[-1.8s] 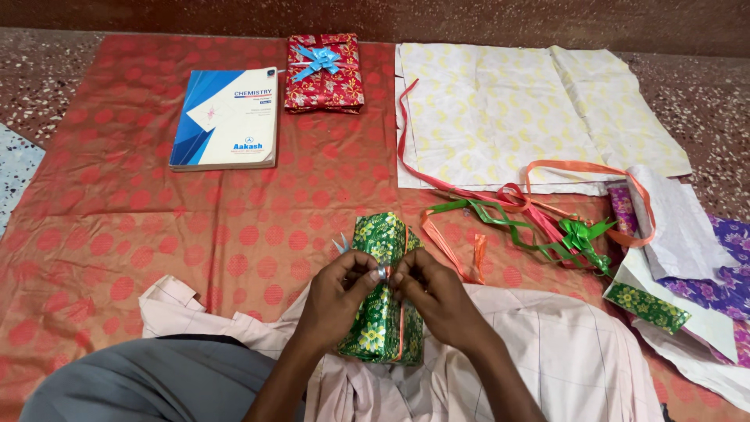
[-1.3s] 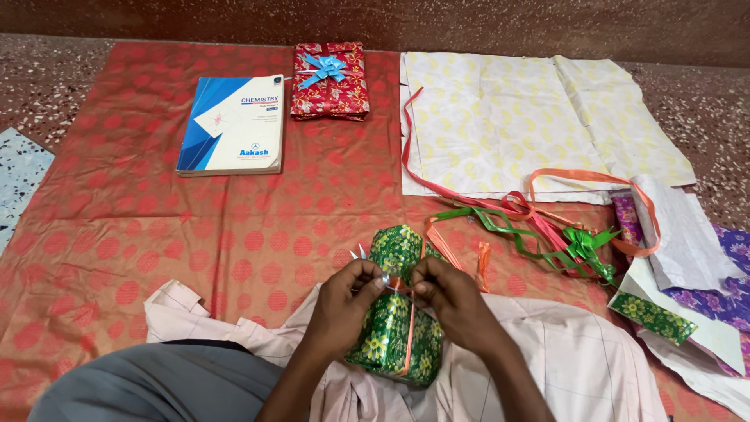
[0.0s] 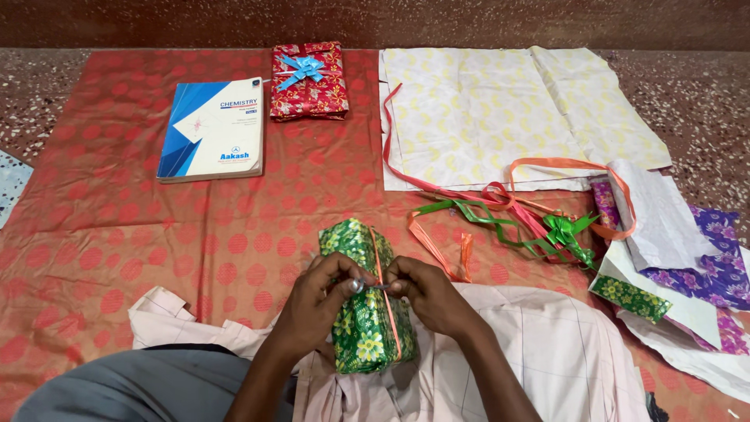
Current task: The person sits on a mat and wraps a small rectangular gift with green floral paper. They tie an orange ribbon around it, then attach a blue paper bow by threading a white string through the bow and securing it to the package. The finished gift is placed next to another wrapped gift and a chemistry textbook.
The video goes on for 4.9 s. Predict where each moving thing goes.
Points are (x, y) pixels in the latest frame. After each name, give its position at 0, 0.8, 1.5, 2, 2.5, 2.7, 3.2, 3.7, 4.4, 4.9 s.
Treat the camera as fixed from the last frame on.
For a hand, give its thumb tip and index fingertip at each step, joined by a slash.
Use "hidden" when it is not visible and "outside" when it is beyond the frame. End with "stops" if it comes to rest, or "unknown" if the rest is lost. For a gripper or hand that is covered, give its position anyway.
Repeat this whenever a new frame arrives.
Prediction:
green floral wrapped gift with blue bow: (364, 294) (365, 304) stops
left hand: (358, 281)/(357, 281) (361, 284)/(357, 282) (364, 290)/(365, 282) (367, 291)/(368, 286) (361, 287)/(363, 281) (362, 290)/(363, 282) (361, 288)/(360, 282) (361, 288)/(363, 283) (362, 298)/(351, 271) (363, 297)/(364, 274)
right hand: (392, 288)/(394, 288) (394, 289)/(393, 284) (390, 279)/(389, 274) (422, 235)/(423, 214) (383, 286)/(378, 271) (397, 278)/(395, 275) (401, 274)/(396, 250) (367, 296)/(362, 282) (369, 295)/(369, 298) (370, 295)/(374, 302)

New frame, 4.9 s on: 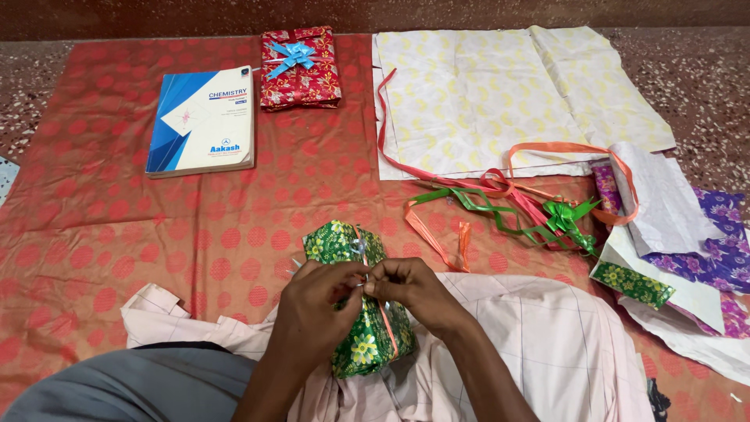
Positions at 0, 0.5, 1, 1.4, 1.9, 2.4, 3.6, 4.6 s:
left hand: (360, 291)/(360, 268) (355, 291)/(353, 284) (349, 297)/(350, 291) (358, 295)/(351, 291) (357, 286)/(351, 284) (357, 286)/(349, 285) (351, 285)/(344, 284) (352, 281)/(342, 279)
right hand: (367, 289)/(372, 296) (366, 290)/(367, 296) (365, 294)/(365, 297) (367, 291)/(365, 293) (368, 291)/(369, 291) (383, 276)/(381, 280) (377, 273)/(380, 270) (420, 268)/(418, 263)

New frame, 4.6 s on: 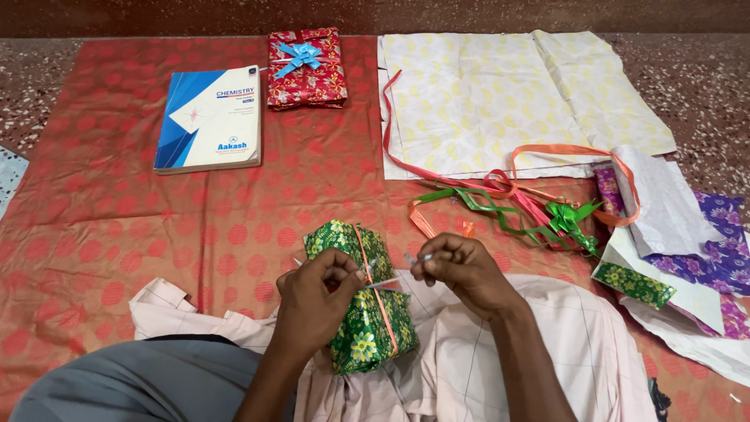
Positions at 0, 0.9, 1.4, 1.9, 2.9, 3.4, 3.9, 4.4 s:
left hand: (360, 275)/(351, 273) (367, 280)/(362, 270) (362, 277)/(358, 272) (362, 280)/(357, 279) (358, 273)/(354, 273) (361, 285)/(343, 261) (369, 282)/(372, 258) (367, 280)/(366, 269)
right hand: (427, 264)/(425, 259) (398, 229)/(402, 207) (365, 282)/(367, 266) (384, 274)/(382, 275) (368, 282)/(364, 278) (370, 280)/(371, 281) (380, 277)/(378, 283) (375, 278)/(376, 286)

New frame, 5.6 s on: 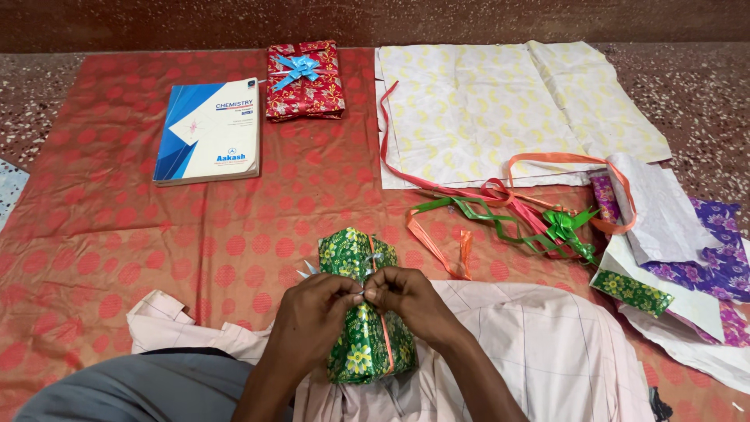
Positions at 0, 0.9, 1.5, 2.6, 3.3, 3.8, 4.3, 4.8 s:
green floral wrapped gift with blue bow: (367, 306) (366, 306) (368, 303) (368, 301) (367, 303) (366, 303) (371, 302) (377, 294)
left hand: (357, 297)/(353, 288) (359, 303)/(351, 299) (352, 301)/(346, 303) (354, 303)/(352, 293) (359, 307)/(352, 290) (355, 307)/(353, 291) (364, 307)/(364, 288) (337, 278)/(345, 249)
right hand: (367, 293)/(369, 298) (368, 291)/(370, 296) (383, 293)/(386, 295) (393, 271)/(386, 268) (408, 277)/(405, 271) (424, 275)/(423, 271) (409, 266)/(413, 263) (361, 321)/(396, 251)

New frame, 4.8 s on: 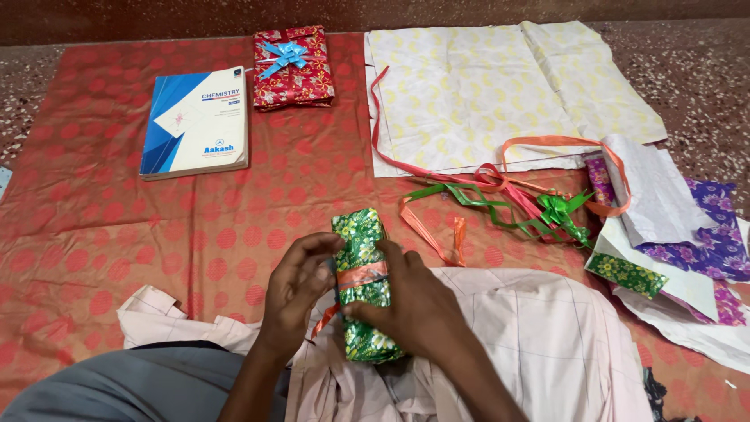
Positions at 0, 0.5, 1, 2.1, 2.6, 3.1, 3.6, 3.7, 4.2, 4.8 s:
green floral wrapped gift with blue bow: (366, 285) (370, 273) (360, 255) (346, 270) stops
left hand: (324, 270)/(333, 240) (300, 271)/(311, 220) (305, 253)/(302, 242) (326, 292)/(325, 266) (323, 290)/(330, 275) (339, 289)/(337, 246) (340, 296)/(340, 257) (340, 297)/(341, 256) (336, 285)/(325, 242) (315, 275)/(299, 236)
right hand: (350, 313)/(385, 242) (363, 292)/(402, 227) (409, 258)/(407, 234) (357, 292)/(368, 255) (367, 282)/(373, 251) (347, 297)/(350, 250) (346, 306)/(357, 256) (346, 308)/(356, 257) (347, 288)/(362, 234) (369, 270)/(386, 225)

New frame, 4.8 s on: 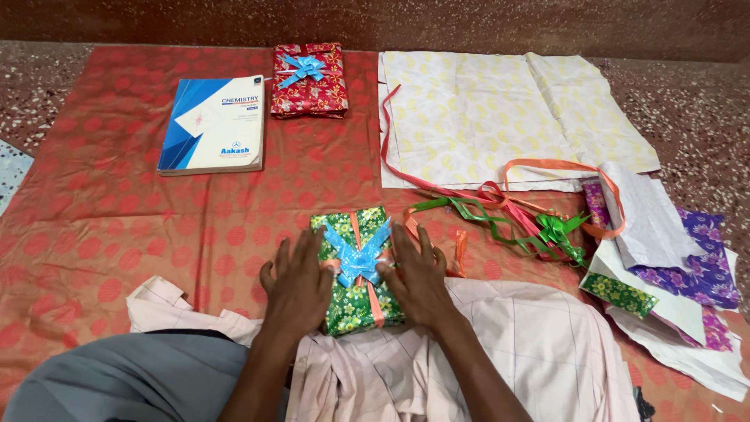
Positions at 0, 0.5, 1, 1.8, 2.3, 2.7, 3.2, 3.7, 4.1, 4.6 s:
green floral wrapped gift with blue bow: (357, 270) (354, 265) (364, 256) (365, 245) (394, 244) (386, 249) (390, 248) stops
left hand: (326, 269)/(314, 231) (322, 275)/(321, 266) (275, 240)/(280, 259) (313, 259)/(296, 239) (332, 268)/(330, 249) (349, 274)/(331, 254) (355, 268)/(340, 255) (357, 268)/(343, 255) (359, 271)/(346, 264) (361, 273)/(348, 267)
right hand: (379, 266)/(396, 226) (387, 279)/(388, 267) (421, 270)/(414, 239) (443, 240)/(428, 252) (444, 243)/(425, 258) (439, 246)/(439, 274) (440, 249)/(435, 269) (439, 249)/(430, 268) (440, 249)/(432, 264) (442, 248)/(435, 264)

